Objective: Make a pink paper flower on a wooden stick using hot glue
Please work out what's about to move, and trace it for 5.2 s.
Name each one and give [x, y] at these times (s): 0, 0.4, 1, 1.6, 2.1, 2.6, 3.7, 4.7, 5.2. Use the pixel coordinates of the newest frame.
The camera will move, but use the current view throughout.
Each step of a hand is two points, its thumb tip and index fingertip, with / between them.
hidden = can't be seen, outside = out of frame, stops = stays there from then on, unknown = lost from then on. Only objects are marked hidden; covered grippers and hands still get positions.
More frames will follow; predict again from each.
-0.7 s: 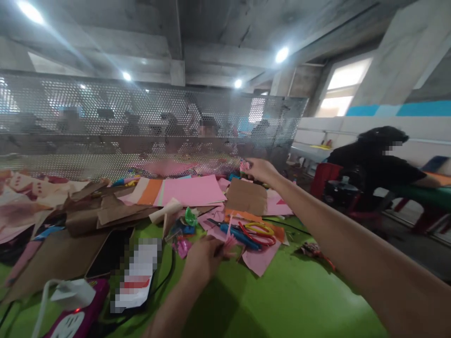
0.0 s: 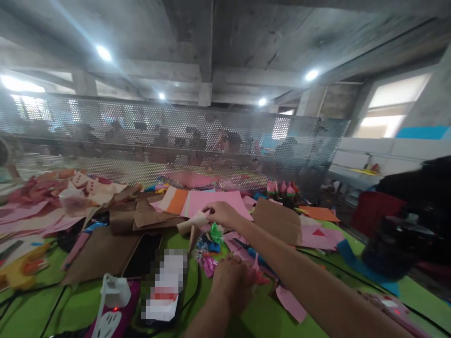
pink paper flower on a stick: [257, 273] [256, 276] [255, 273] [254, 270] [243, 236] stops
brown paper cone: [194, 237] [194, 237] [194, 237] [195, 236] [209, 229] [234, 237] [242, 267] hidden hidden
cream paper roll: [191, 223] [191, 223] [191, 223] [191, 223] [191, 223] [191, 223] [191, 223] [240, 244] [241, 252]
left hand: [255, 282]/[252, 271] [257, 286]/[255, 274] [254, 281]/[253, 273] [255, 277]/[255, 264] [237, 255]/[241, 242] [236, 248]/[236, 235] [240, 279]/[240, 267] [242, 238]/[245, 239] [239, 240]/[249, 244]

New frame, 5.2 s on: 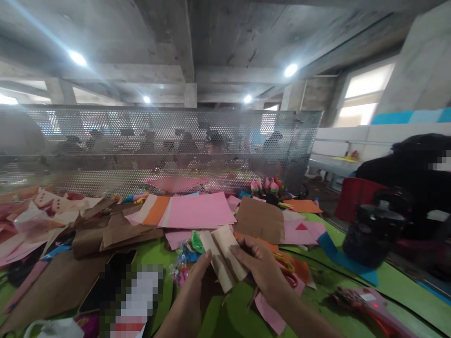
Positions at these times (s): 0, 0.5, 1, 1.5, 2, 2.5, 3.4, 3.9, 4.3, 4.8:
cream paper roll: [217, 260] [206, 262] [198, 258] [205, 248] [168, 240] [209, 260] [195, 248] [173, 230] [165, 237] [165, 237]
crumpled cream paper piece: hidden [244, 248] [236, 256] [242, 262] [284, 273] [243, 281] [262, 276] [249, 267] [241, 263] [241, 272]
left hand: [212, 249]/[226, 250] [209, 253]/[210, 245] [203, 249]/[200, 243] [213, 248]/[207, 241] [185, 237]/[174, 229] [218, 256]/[216, 248] [204, 244]/[202, 247] [179, 230]/[175, 217] [236, 259]/[232, 238] [209, 242]/[204, 253]
right hand: [228, 246]/[234, 257] [269, 216]/[265, 218] [258, 227]/[253, 226] [257, 233]/[254, 234] [276, 233]/[266, 233] [231, 265]/[226, 254] [267, 242]/[274, 254] unknown

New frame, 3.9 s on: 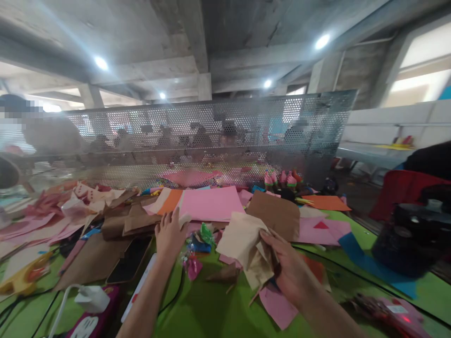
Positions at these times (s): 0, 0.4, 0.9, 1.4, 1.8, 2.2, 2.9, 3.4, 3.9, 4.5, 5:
cream paper roll: [183, 222] [175, 227] stops
crumpled cream paper piece: [251, 262] [244, 257] [246, 266] [250, 270] [247, 268] [249, 267] [239, 260] [240, 255] [234, 252] [242, 255] [234, 253]
left hand: [188, 222]/[184, 209] [239, 253]/[238, 232] [214, 234]/[209, 244] [208, 231]/[207, 259] [209, 232]/[209, 242] unknown

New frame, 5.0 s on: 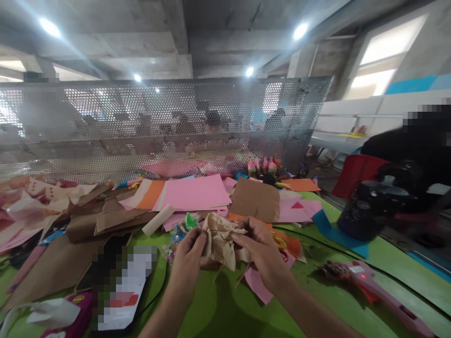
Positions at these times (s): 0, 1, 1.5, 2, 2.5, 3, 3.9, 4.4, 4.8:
brown paper cone: [211, 266] [211, 266] [211, 259] [209, 233] [215, 240] [217, 249] [215, 241] [212, 237] [214, 241]
crumpled cream paper piece: [221, 240] [223, 244] [236, 239] [238, 236] [231, 238] [228, 238] [224, 231] [232, 237] [228, 236]
left hand: [209, 231]/[210, 235] [208, 235]/[211, 230] [208, 273]/[211, 247] [211, 245]/[210, 229] [222, 251]/[223, 238] [220, 264]/[224, 251] [223, 253]/[223, 235] [221, 246]/[220, 229] [226, 250]/[225, 236]
right hand: [232, 230]/[241, 233] [219, 257]/[214, 232] [236, 229]/[233, 225] [244, 228]/[243, 223] [234, 249]/[220, 241] [221, 263]/[218, 258] [222, 261]/[214, 249] [228, 249]/[219, 240] [222, 264]/[214, 249]

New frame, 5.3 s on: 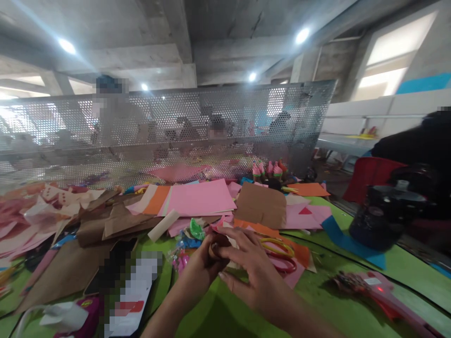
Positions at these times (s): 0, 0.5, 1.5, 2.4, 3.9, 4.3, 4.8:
brown paper cone: [218, 249] [217, 247] [203, 240] [204, 241] hidden [217, 248] [218, 250]
crumpled cream paper piece: [232, 246] [233, 247] [242, 248] [242, 232] [232, 248] [234, 250] [238, 251]
left hand: [232, 259]/[230, 242] [230, 257]/[227, 241] [220, 248]/[212, 243] [220, 247]/[216, 239] unknown
right hand: [226, 271]/[213, 256] [229, 266]/[215, 246] [241, 238]/[232, 223] [245, 227]/[244, 230] [227, 248]/[219, 238] [245, 226]/[255, 253] [240, 231]/[225, 231]

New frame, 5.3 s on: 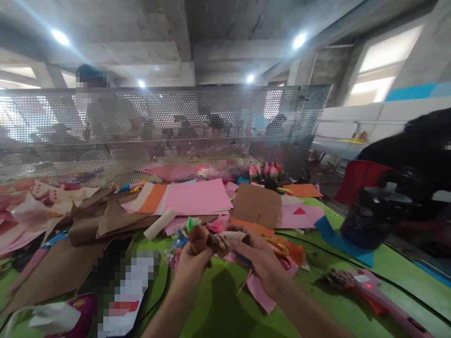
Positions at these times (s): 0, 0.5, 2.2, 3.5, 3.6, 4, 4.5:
brown paper cone: [198, 238] [206, 241] [215, 251] [213, 250] [213, 250] [210, 246] [209, 247]
crumpled cream paper piece: [227, 241] [232, 244] [221, 249] [211, 252] [210, 252] [208, 246] [206, 249]
left hand: [217, 246]/[213, 247] [226, 251]/[218, 251] [232, 265]/[224, 252] unknown
right hand: [232, 234]/[227, 230] [228, 239]/[228, 240] [223, 262]/[220, 257] [218, 269]/[215, 258] [220, 265]/[214, 249] [226, 259]/[214, 247] [220, 269]/[211, 250]

